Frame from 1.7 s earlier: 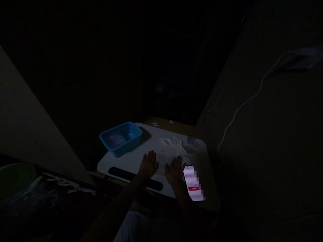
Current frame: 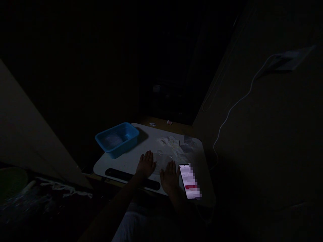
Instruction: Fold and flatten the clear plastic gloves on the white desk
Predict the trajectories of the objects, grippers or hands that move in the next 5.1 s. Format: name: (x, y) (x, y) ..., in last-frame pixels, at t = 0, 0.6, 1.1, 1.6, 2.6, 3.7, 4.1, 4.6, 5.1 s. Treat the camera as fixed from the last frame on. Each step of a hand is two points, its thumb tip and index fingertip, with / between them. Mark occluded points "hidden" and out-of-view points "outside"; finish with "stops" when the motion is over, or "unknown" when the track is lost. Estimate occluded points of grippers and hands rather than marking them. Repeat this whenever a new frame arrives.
left hand: (155, 162)/(153, 154) (155, 162)/(153, 154) (155, 162)/(153, 153) (154, 161)/(152, 153) (163, 168)/(164, 161) (152, 163)/(152, 155) stops
right hand: (162, 170)/(168, 163) (155, 169)/(158, 160) (160, 168)/(165, 160) (161, 168)/(168, 160) (163, 169)/(167, 160) (160, 168)/(165, 158) (155, 166)/(158, 157) (163, 166)/(168, 158) (157, 164)/(159, 156)

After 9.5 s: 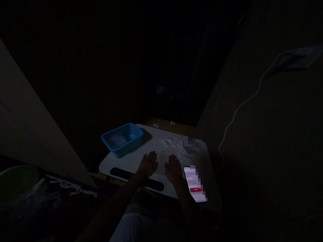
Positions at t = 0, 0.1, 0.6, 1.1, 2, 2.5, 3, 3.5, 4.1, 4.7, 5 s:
left hand: (157, 162)/(157, 154) (157, 162)/(157, 154) (157, 162)/(157, 154) (157, 162)/(157, 154) (156, 164)/(156, 156) (154, 161)/(155, 152) (168, 163)/(170, 158) (160, 162)/(159, 154) (159, 162)/(158, 154) unknown
right hand: (166, 163)/(170, 156) (167, 163)/(170, 156) (160, 166)/(162, 157) (166, 166)/(171, 158) stops

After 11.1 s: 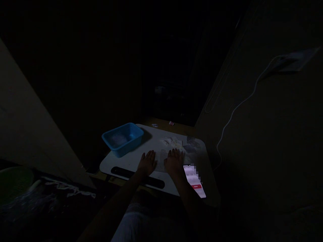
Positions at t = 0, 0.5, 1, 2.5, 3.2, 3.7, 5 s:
right hand: (168, 159)/(170, 151) (162, 165)/(164, 157) (168, 167)/(172, 159) (169, 167)/(175, 160) (169, 166)/(174, 159) (172, 175)/(167, 168) (173, 160)/(169, 161)

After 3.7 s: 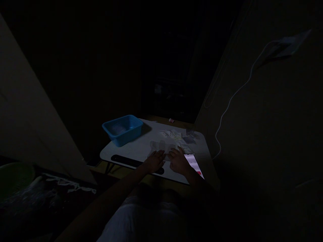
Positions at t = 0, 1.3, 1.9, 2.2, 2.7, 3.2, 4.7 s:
clear plastic glove: (163, 150) (161, 149) (161, 153) (160, 152) (161, 151) (161, 157) (159, 157)
left hand: (164, 162)/(167, 155) (159, 141)/(156, 144) (157, 148)/(157, 150) (155, 149)/(157, 150) (155, 150)/(155, 149) (153, 150)/(155, 151) (149, 153)/(149, 149)
right hand: (171, 162)/(167, 155) (172, 146)/(168, 148) (170, 151)/(170, 152) (170, 151)/(170, 152) (171, 152)/(171, 150) (172, 151)/(171, 149) (167, 160)/(167, 150)

